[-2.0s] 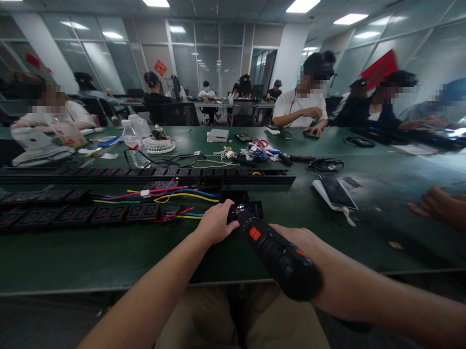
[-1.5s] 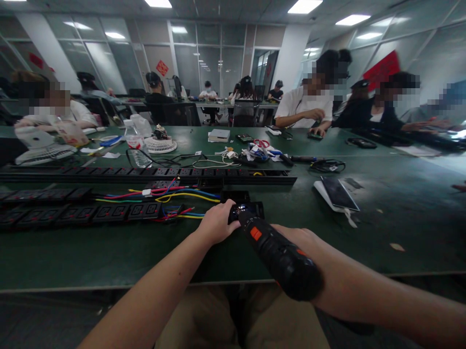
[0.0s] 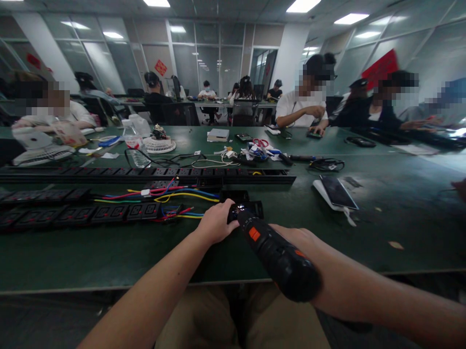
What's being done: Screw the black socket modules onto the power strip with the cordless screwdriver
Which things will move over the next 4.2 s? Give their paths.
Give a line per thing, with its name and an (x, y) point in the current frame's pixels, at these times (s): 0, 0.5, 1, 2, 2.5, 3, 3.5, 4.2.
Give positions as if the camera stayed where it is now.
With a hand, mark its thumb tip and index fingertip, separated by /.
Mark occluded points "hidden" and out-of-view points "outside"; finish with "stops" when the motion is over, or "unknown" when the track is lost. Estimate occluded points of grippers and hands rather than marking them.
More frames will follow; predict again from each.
black and orange cordless screwdriver: (277, 257) (276, 259) (274, 260) (278, 269) (274, 267) (277, 270) stops

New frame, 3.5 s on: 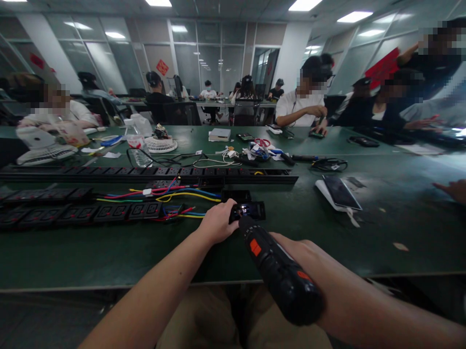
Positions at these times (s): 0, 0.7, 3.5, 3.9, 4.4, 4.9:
black and orange cordless screwdriver: (280, 272) (279, 271) hidden (304, 227) stops
left hand: (238, 221)/(237, 208) (238, 221)/(237, 208) (247, 222)/(236, 210) (245, 225)/(233, 211) (228, 210)/(235, 211) (230, 208)/(234, 210)

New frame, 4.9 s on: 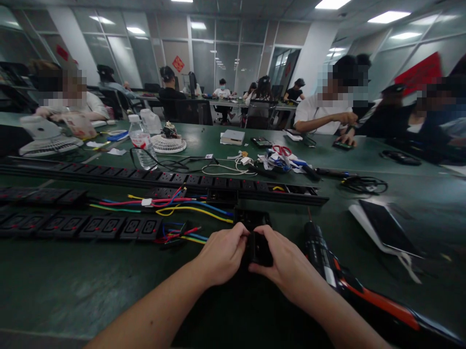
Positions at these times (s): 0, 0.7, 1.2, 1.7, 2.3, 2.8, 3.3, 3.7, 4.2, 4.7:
black socket module: (258, 248) (257, 247) (261, 248) (262, 248) (259, 249) (253, 250) (256, 249) (262, 246) (273, 243) (262, 252)
left hand: (244, 238)/(249, 240) (242, 235)/(239, 246) (242, 236)/(236, 248) (240, 251)/(244, 243) (242, 241)/(246, 241) (241, 242)/(245, 242) (241, 241)/(245, 241) (244, 237)/(242, 243) (252, 248)/(252, 246) (253, 245)/(251, 248)
right hand: (254, 266)/(253, 239) (250, 265)/(252, 236) (251, 266)/(252, 235) (254, 265)/(253, 235) (258, 266)/(254, 240) (253, 261)/(251, 244) (250, 266)/(250, 240) (253, 262)/(257, 235) (271, 259)/(267, 234) (248, 260)/(254, 237)

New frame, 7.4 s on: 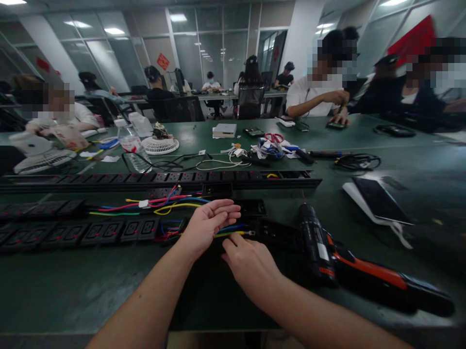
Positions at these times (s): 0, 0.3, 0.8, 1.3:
left hand: (231, 212)/(232, 203) (234, 214)/(234, 206) (234, 213)/(235, 208) (236, 229)/(240, 219)
right hand: (228, 252)/(226, 251) (226, 252)/(225, 247) (235, 231)/(241, 226) (237, 224)/(239, 228)

